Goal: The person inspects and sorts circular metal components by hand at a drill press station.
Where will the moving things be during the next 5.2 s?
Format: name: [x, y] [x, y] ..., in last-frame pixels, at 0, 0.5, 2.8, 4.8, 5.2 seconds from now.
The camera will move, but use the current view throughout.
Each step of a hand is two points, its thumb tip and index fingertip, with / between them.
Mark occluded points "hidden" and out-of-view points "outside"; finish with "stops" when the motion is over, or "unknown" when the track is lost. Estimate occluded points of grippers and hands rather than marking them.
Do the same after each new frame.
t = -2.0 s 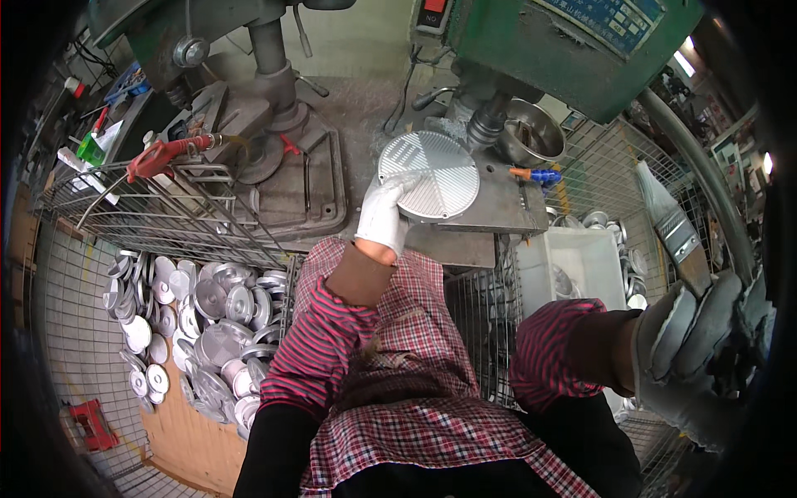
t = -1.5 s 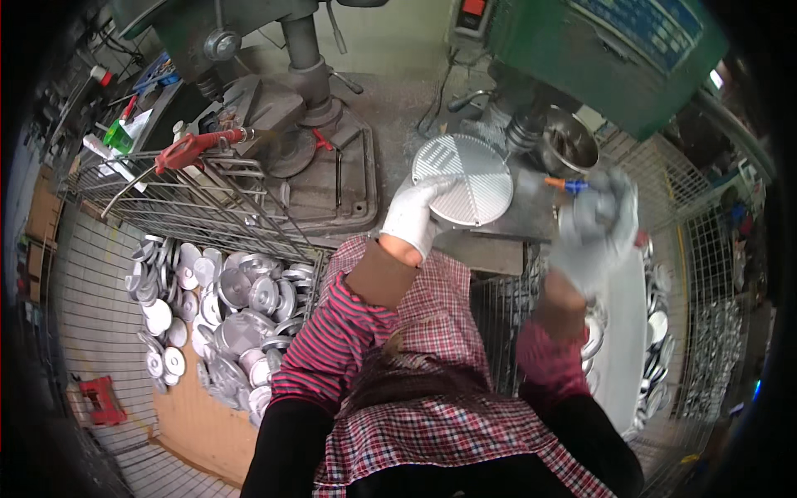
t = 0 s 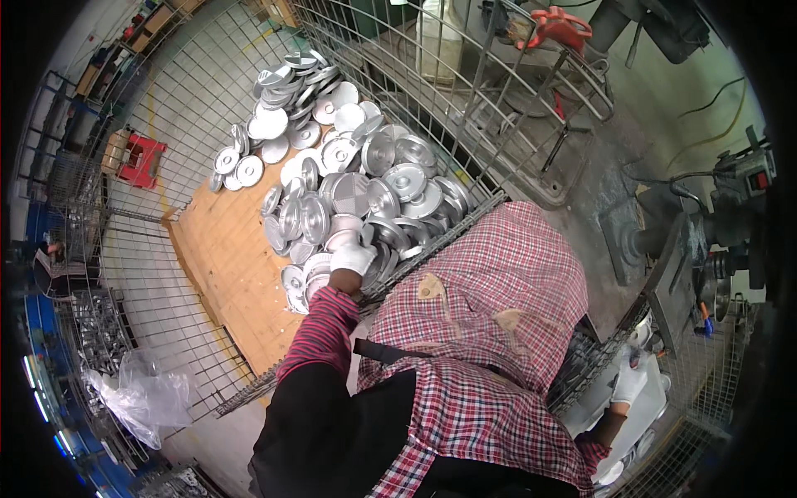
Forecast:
ribbed round metal disc: hidden [583, 261] [656, 254] hidden hidden
paintbrush with red handle: [634, 361] [613, 321] hidden hidden [640, 378]
left hand: [372, 245]/[360, 238] [536, 246]/[563, 233] [654, 234]/[656, 231] [536, 256]/[531, 245] [400, 223]/[389, 218]
right hand: [627, 352]/[633, 353] [607, 299]/[608, 277] unknown

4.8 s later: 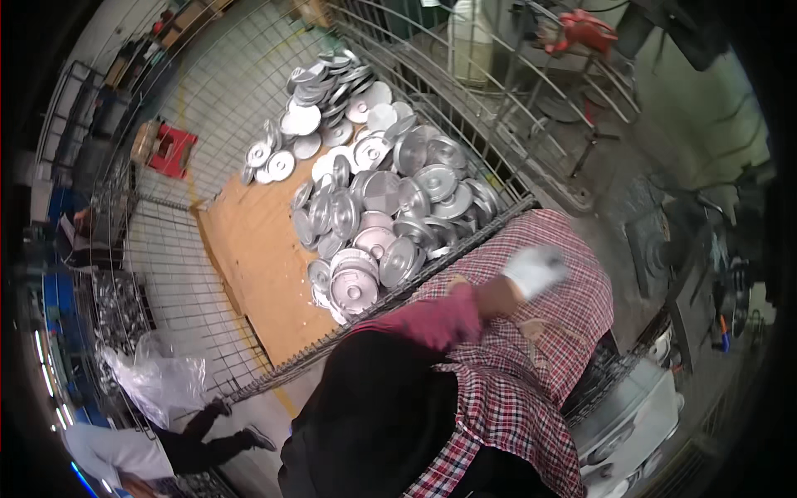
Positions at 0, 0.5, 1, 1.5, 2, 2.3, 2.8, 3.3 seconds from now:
ribbed round metal disc: hidden hidden [593, 274] [563, 235] [589, 267] [532, 207] [563, 244] [639, 270]
paintbrush with red handle: hidden [656, 387] [645, 306] [651, 294] [655, 282] [630, 313] [620, 305] [668, 358]
left hand: [555, 260]/[550, 248] [421, 225]/[411, 220] [556, 258]/[568, 214] [542, 246]/[557, 206] [571, 268]/[588, 238] [506, 217]/[510, 195] [522, 217]/[534, 204] [629, 260]/[637, 241]
right hand: [640, 445]/[654, 445] [651, 376]/[660, 367] [632, 287]/[624, 264] [630, 276]/[627, 250] [630, 277]/[621, 257] [623, 291]/[609, 272] [608, 284]/[599, 270] [672, 332]/[683, 315]

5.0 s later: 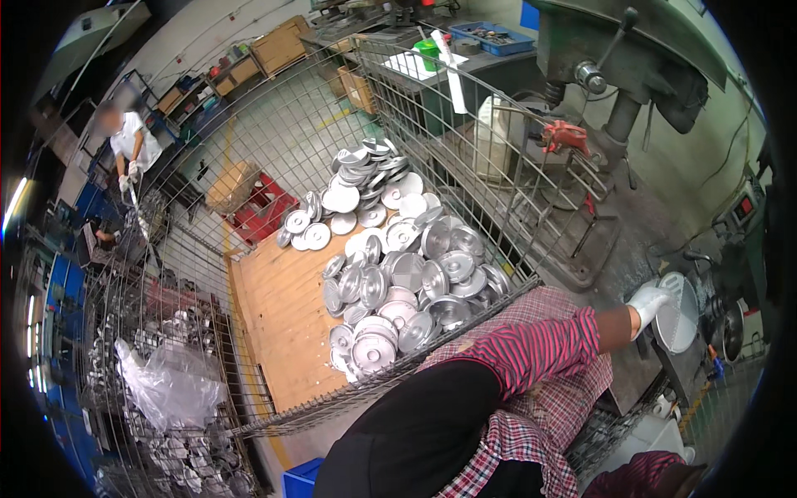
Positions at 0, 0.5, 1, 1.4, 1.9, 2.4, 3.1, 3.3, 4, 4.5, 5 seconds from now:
ribbed round metal disc: [676, 312] [686, 325] [636, 298] [577, 274] [575, 277] [566, 269] [562, 274] [559, 276] [561, 287] [552, 287] [556, 294]
left hand: [670, 297]/[674, 301] [669, 313]/[682, 300] [632, 280]/[635, 273] [571, 257]/[575, 251] [568, 254]/[572, 247] [556, 249]/[562, 247] [557, 258]/[558, 258] [555, 260]/[558, 258] [558, 262]/[564, 264] [554, 281]/[556, 275] [548, 278]/[553, 275]

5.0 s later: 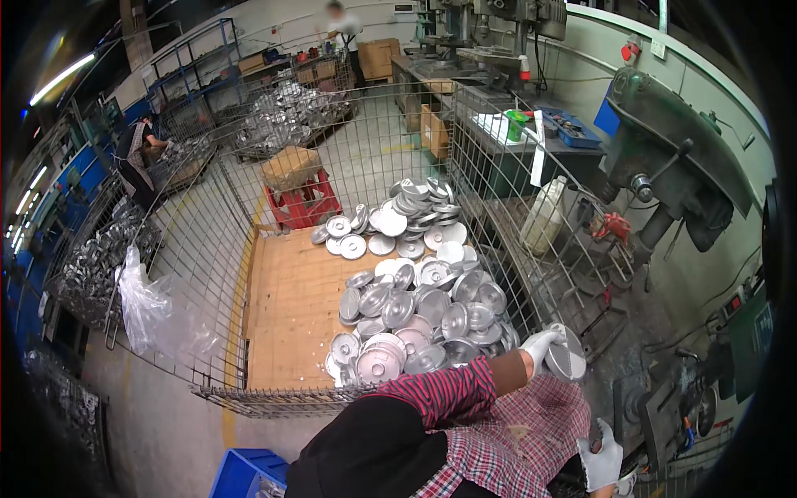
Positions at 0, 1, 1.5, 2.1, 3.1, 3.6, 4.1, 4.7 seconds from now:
ribbed round metal disc: [564, 352] [583, 332] [603, 395] [597, 406] [599, 410] [607, 415] hidden hidden
ribbed round metal disc: [432, 306] [432, 306] [432, 306] [432, 306] [432, 306] [432, 306] [432, 306] [399, 307]
paintbrush with red handle: hidden hidden [613, 444] [601, 458] [607, 456] [609, 463] hidden hidden
left hand: [562, 337]/[565, 337] [565, 333]/[574, 326] [583, 394]/[592, 392] [575, 403]/[587, 396] [585, 387]/[592, 397] [590, 414]/[600, 414] [578, 408]/[578, 412] [412, 318]/[400, 309]
right hand: [581, 445]/[601, 423] [592, 432]/[606, 426] [607, 421]/[610, 420] [583, 443]/[601, 434] [601, 437]/[606, 429] [610, 443]/[614, 436] unknown

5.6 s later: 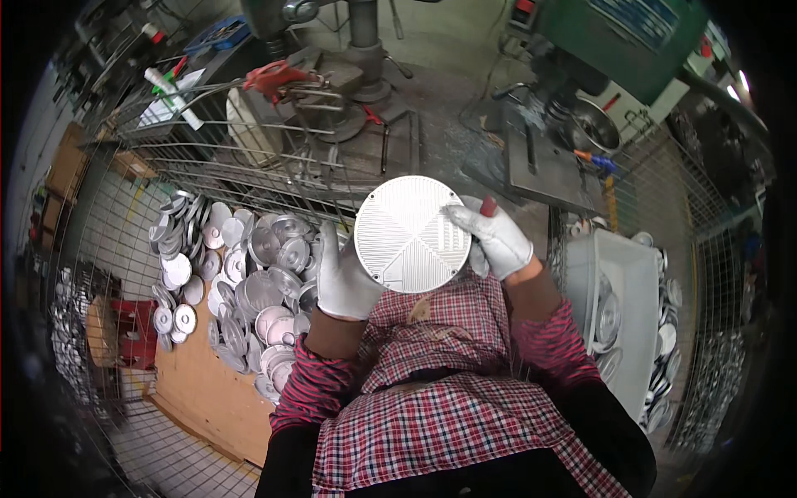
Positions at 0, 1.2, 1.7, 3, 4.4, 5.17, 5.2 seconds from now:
ribbed round metal disc: [412, 234] [403, 242] [450, 274] [466, 256] [494, 152] [458, 156] [452, 159]
paintbrush with red handle: [483, 224] [494, 278] [492, 303] [530, 273] [659, 208] [689, 208] [686, 216]
left hand: [325, 222]/[384, 207] [347, 225]/[388, 206] [395, 242]/[436, 233] [413, 254]/[440, 241] [473, 151]/[475, 142] [432, 159]/[438, 150] [420, 162]/[428, 153]
right hand: [453, 206]/[444, 218] [489, 260]/[494, 238] [486, 289]/[479, 258] [507, 260]/[496, 248] [674, 187]/[655, 167] [717, 247]/[718, 216] [719, 267]/[724, 235]

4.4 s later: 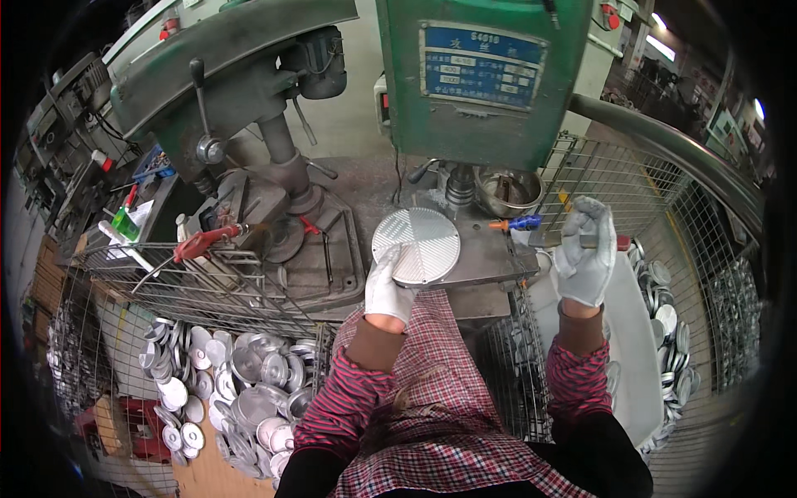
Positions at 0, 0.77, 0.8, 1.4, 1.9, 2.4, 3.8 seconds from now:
ribbed round metal disc: [416, 247] [382, 267] [378, 272] [337, 299] [312, 315] [344, 360] [377, 305]
paintbrush with red handle: [595, 243] [625, 237] [624, 247] [525, 330] [502, 331] [487, 337] [467, 351]
left hand: [397, 250]/[400, 238] [360, 273]/[365, 261] [349, 280]/[355, 267] [276, 313]/[312, 281] [261, 335]/[280, 304] [356, 387]/[345, 381] [359, 329]/[367, 312]
right hand: [608, 214]/[581, 201] [667, 265]/[661, 231] [675, 283]/[673, 250] [496, 316]/[493, 301] [477, 332]/[476, 315] [466, 338]/[466, 320] [448, 354]/[450, 337]

